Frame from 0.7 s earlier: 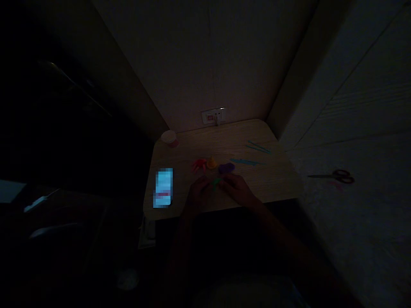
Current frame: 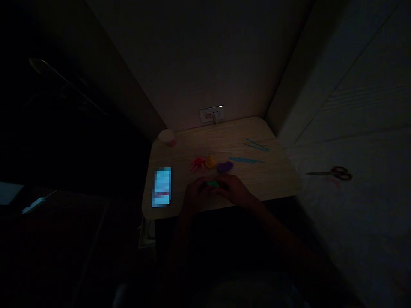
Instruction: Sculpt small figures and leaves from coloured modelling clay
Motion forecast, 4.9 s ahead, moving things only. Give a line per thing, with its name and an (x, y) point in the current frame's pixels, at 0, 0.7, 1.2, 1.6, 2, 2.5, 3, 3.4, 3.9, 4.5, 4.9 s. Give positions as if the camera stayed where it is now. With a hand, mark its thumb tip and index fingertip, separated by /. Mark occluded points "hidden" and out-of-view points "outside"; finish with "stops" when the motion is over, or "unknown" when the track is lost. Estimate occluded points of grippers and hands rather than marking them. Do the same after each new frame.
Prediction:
green modelling clay: (213, 184) (214, 183) (215, 183) (219, 189) (217, 177) (214, 188) (212, 188) (212, 183) (215, 188) (211, 185) (214, 183)
left hand: (213, 185)/(213, 184) (208, 181)/(211, 196) (219, 189)/(212, 183) (217, 189)/(218, 194) (209, 182)/(213, 182) (215, 189)/(212, 179) (216, 191)/(212, 188) (210, 183)/(209, 188) (212, 185)/(208, 193) (219, 190)/(217, 183) (214, 185)/(209, 197)
right hand: (210, 190)/(215, 189) (215, 184)/(219, 188) (214, 185)/(213, 183) (213, 182)/(218, 192) (225, 171)/(221, 176) (214, 182)/(213, 186) (210, 200)/(213, 194) (210, 190)/(219, 191) (208, 195)/(212, 190) (214, 185)/(220, 197) (209, 192)/(213, 186)

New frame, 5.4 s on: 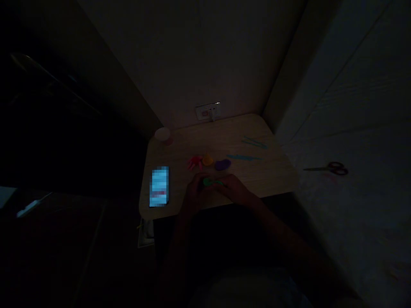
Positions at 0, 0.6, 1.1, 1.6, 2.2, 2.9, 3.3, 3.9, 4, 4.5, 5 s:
green modelling clay: (211, 181) (212, 180) (214, 185) (214, 180) (209, 183) (214, 180) (212, 184) (216, 183) (217, 184) (218, 188) hidden
left hand: (213, 185)/(210, 178) (211, 183)/(211, 182) (207, 182)/(209, 192) (212, 185)/(211, 182) (209, 182)/(207, 185) (211, 182)/(210, 190) (214, 187)/(215, 186) (213, 184)/(214, 183) (216, 188)/(215, 183) (221, 194)/(218, 179) (218, 190)/(217, 178)
right hand: (210, 184)/(220, 194) (211, 183)/(211, 182) (216, 175)/(221, 187) (218, 174)/(218, 174) (207, 189)/(211, 189) (212, 183)/(212, 182) (213, 179)/(214, 184) (217, 177)/(217, 176) (217, 178)/(218, 178) (216, 181)/(218, 182) (216, 184)/(212, 183)

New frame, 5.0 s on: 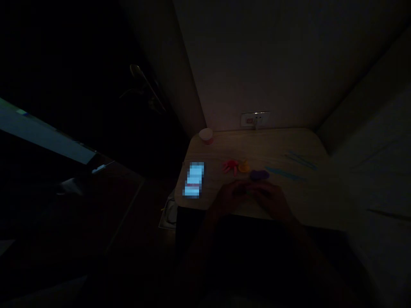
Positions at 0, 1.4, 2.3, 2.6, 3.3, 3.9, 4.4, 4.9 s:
green modelling clay: hidden (244, 189) (249, 193) (250, 197) (247, 189) (250, 186) (249, 185) (246, 191)
left hand: (250, 198)/(251, 185) (243, 188)/(237, 197) (250, 196)/(247, 190) (254, 202)/(256, 187) (254, 193)/(249, 186) (251, 186)/(243, 191) (247, 181)/(241, 189) (243, 179)/(239, 191)
right hand: (249, 190)/(245, 188) (248, 188)/(251, 201) (244, 194)/(239, 196) (248, 190)/(249, 201) (248, 187)/(251, 189) (258, 178)/(262, 186) (244, 191)/(250, 190) (247, 188)/(255, 200)

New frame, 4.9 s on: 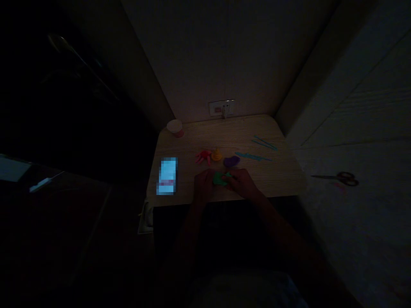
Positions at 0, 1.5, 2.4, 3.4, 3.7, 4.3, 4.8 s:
left hand: (216, 168)/(213, 181) (220, 175)/(212, 182) (217, 173)/(211, 178) (216, 170)/(218, 173) (225, 180)/(222, 174) (226, 182)/(216, 183) (224, 176)/(217, 176)
right hand: (219, 176)/(228, 186) (218, 179)/(227, 183) (217, 181)/(225, 184) (222, 174)/(226, 172) (224, 172)/(224, 167) (223, 170)/(223, 177) (221, 175)/(225, 184)

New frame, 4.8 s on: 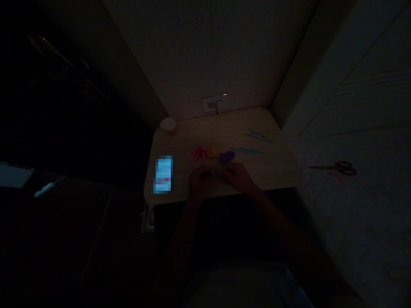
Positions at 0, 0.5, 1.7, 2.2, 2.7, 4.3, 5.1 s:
green modelling clay: (214, 172) (215, 169) (206, 179) hidden hidden hidden (208, 165)
left hand: (219, 172)/(212, 173) (215, 169)/(211, 169) (218, 175)/(211, 176) (191, 170)/(212, 152) (203, 172)/(206, 155) (196, 162)/(209, 184) (209, 163)/(208, 157)
right hand: (215, 171)/(221, 179) (222, 169)/(221, 166) (224, 168)/(218, 164) (200, 179)/(212, 136) (175, 194)/(184, 150) (226, 177)/(216, 156) (229, 155)/(226, 149)

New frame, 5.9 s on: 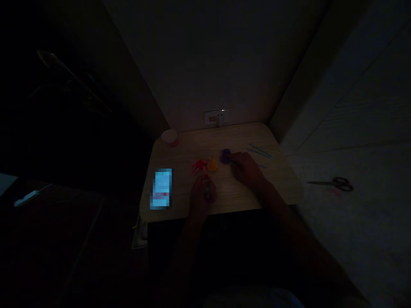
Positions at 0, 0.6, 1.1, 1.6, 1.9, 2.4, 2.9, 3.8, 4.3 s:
green modelling clay: (209, 193) (204, 198) (218, 186) (217, 185) (216, 183) (219, 185) stops
left hand: (210, 179)/(209, 181) (196, 174)/(204, 193) (208, 177)/(216, 177) (215, 186)/(215, 179) (219, 189)/(213, 179) (220, 186)/(215, 184) (215, 184)/(210, 182) (225, 192)/(220, 189) (219, 188)/(216, 188)
right hand: (234, 165)/(225, 155) (236, 163)/(231, 153) (217, 193)/(214, 180) (218, 191)/(215, 180) (217, 189)/(217, 180) (220, 187)/(217, 185) stops

